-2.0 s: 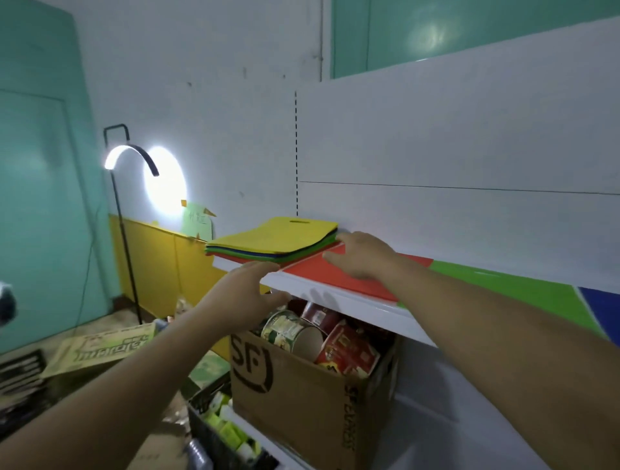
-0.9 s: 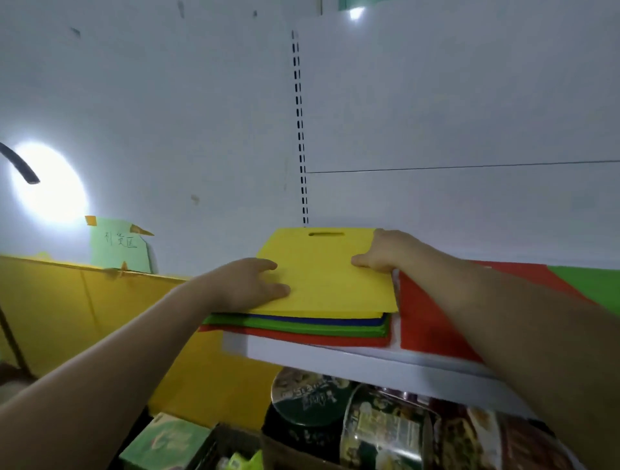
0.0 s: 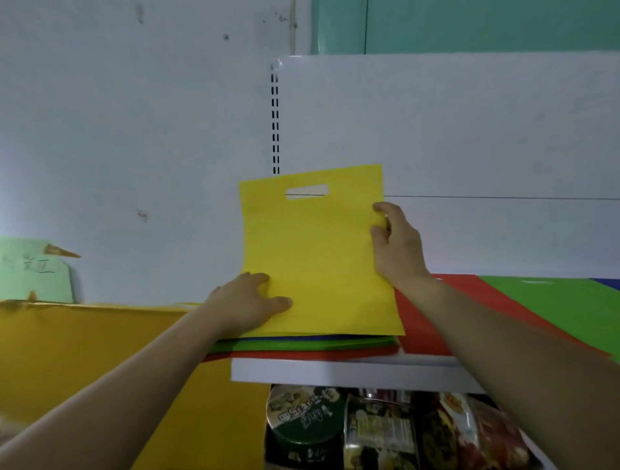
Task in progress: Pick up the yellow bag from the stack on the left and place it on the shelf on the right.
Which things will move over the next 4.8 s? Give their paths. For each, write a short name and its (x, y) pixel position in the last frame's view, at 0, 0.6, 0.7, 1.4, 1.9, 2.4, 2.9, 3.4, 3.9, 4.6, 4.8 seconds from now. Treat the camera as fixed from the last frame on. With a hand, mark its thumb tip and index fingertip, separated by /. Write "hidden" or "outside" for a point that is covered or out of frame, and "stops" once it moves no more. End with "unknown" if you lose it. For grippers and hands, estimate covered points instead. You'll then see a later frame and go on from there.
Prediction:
yellow bag with cut-out handle: (315, 254) (387, 248) (428, 265) hidden hidden hidden outside outside outside outside outside
left hand: (291, 294)/(266, 270) (317, 262)/(324, 229) (347, 270)/(357, 235) outside unknown
right hand: (377, 225)/(373, 204) (464, 232)/(495, 191) (515, 245)/(549, 194) unknown

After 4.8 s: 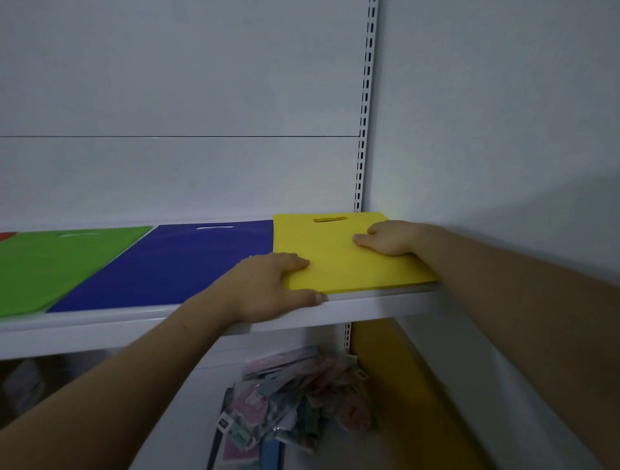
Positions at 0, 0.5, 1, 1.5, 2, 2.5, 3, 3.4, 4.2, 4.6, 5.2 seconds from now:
yellow bag with cut-out handle: (344, 250) (341, 249) (245, 230) stops
left hand: (324, 294)/(312, 252) (325, 294)/(310, 252) (210, 266)/(206, 229) outside outside outside outside outside outside outside unknown
right hand: (353, 236)/(369, 230) (351, 235)/(367, 229) (245, 209)/(268, 193) outside outside outside outside outside outside outside unknown

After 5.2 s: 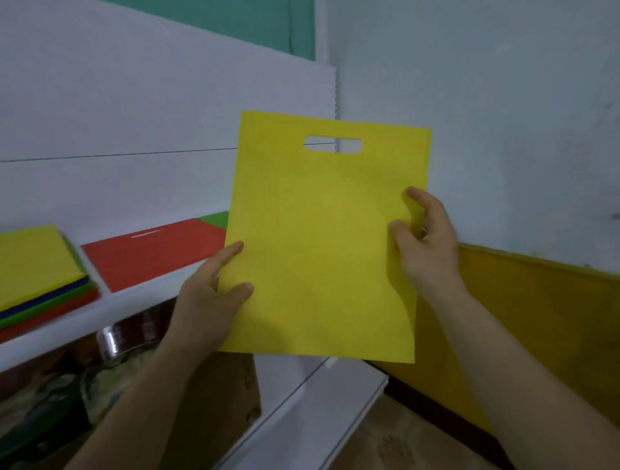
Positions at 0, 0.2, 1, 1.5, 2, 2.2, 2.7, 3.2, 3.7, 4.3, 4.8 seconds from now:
yellow bag with cut-out handle: (325, 237) (406, 228) (437, 191) (410, 177) (401, 166) (393, 167) (376, 176) (369, 190) (368, 189) (361, 186) (361, 186)
left hand: (249, 283)/(242, 240) (337, 264)/(335, 226) (397, 209)/(395, 186) (381, 189)/(378, 171) (383, 177)/(377, 161) (381, 175)/(373, 161) (381, 184)/(361, 173) (382, 187)/(364, 182) (394, 193)/(373, 187) (373, 184)/(354, 175) (319, 199)/(291, 187)
right hand: (396, 219)/(406, 188) (474, 214)/(485, 183) (483, 179)/(488, 161) (444, 163)/(448, 149) (424, 152)/(425, 140) (412, 151)/(411, 139) (385, 156)/(382, 145) (369, 177)/(366, 171) (370, 183)/(367, 183) (356, 172)/(349, 168) (296, 178)/(283, 171)

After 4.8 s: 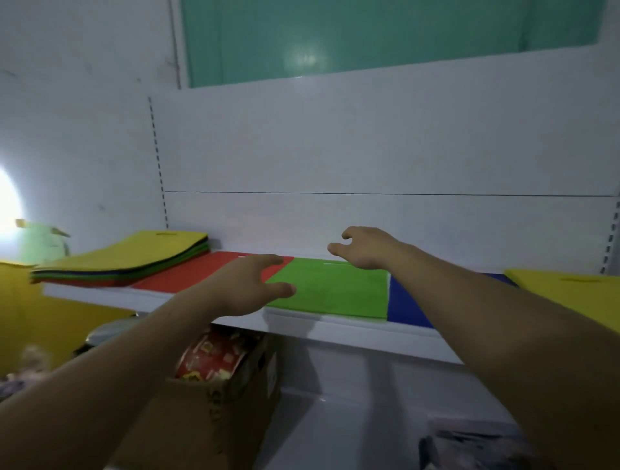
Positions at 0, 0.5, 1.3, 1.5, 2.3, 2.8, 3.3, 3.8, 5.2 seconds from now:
yellow bag with cut-out handle: (131, 251) (131, 251) (131, 251) (131, 251) (119, 246) (79, 215) (78, 244) outside hidden
left hand: (295, 285)/(284, 254) (148, 279)/(146, 252) (104, 249)/(102, 235) (96, 250)/(100, 239) (90, 258)/(100, 245) (63, 232)/(59, 214) (75, 248)/(74, 223) (73, 302)/(60, 256) outside
right hand: (327, 244)/(343, 231) (192, 245)/(215, 235) (157, 238)/(177, 228) (157, 240)/(182, 231) (156, 226)/(157, 211) (120, 199)/(108, 179) (101, 224)/(99, 189) outside unknown

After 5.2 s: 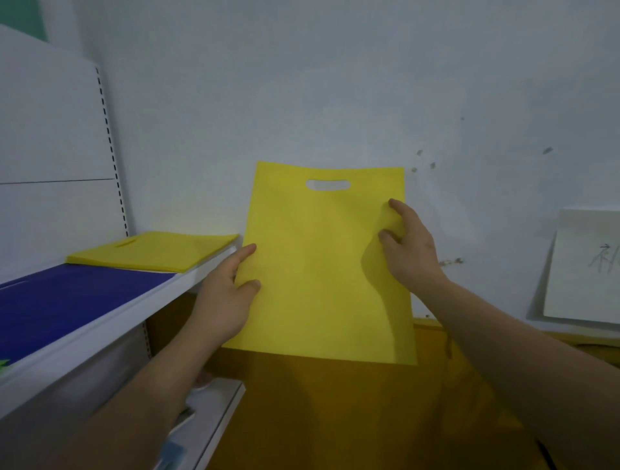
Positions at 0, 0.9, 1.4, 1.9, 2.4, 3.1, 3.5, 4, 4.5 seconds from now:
yellow bag with cut-out handle: (325, 262) (256, 223) (192, 221) (171, 240) (173, 251) (179, 247) (180, 246) (174, 243) (174, 243)
left hand: (256, 275)/(256, 240) (207, 237)/(198, 209) (153, 236)/(131, 213) (156, 248)/(126, 237) (169, 252)/(141, 250) (203, 259)/(170, 249) (203, 259)/(170, 250) (165, 250)/(131, 244) outside
right hand: (388, 226)/(393, 195) (291, 197)/(291, 176) (217, 192)/(214, 172) (173, 213)/(165, 198) (162, 238)/(157, 231) (166, 243)/(166, 240) (164, 244)/(164, 241) (147, 232)/(142, 222) outside

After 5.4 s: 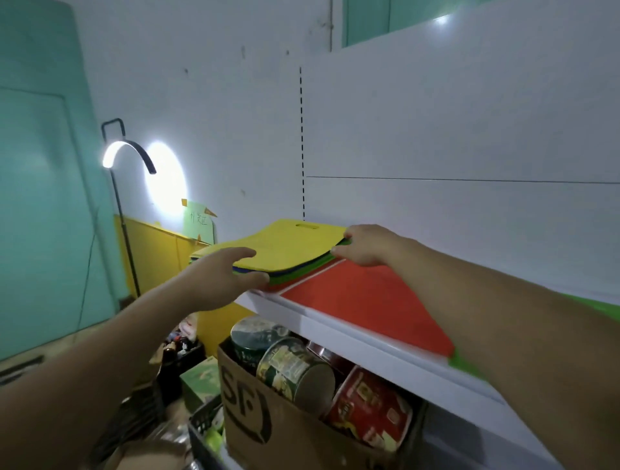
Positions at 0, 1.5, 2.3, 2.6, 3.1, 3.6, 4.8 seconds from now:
yellow bag with cut-out handle: (281, 243) (276, 247) (269, 225) (262, 212) (248, 204) (263, 225) hidden
left hand: (269, 274)/(257, 248) (257, 248)/(267, 239) (246, 230)/(248, 217) (235, 223)/(236, 214) (220, 208)/(226, 186) (242, 223)/(253, 194) unknown
right hand: (331, 248)/(345, 238) (318, 238)/(329, 219) (315, 203)/(321, 184) (318, 188)/(324, 170) (302, 183)/(313, 161) (329, 205)/(355, 169) unknown

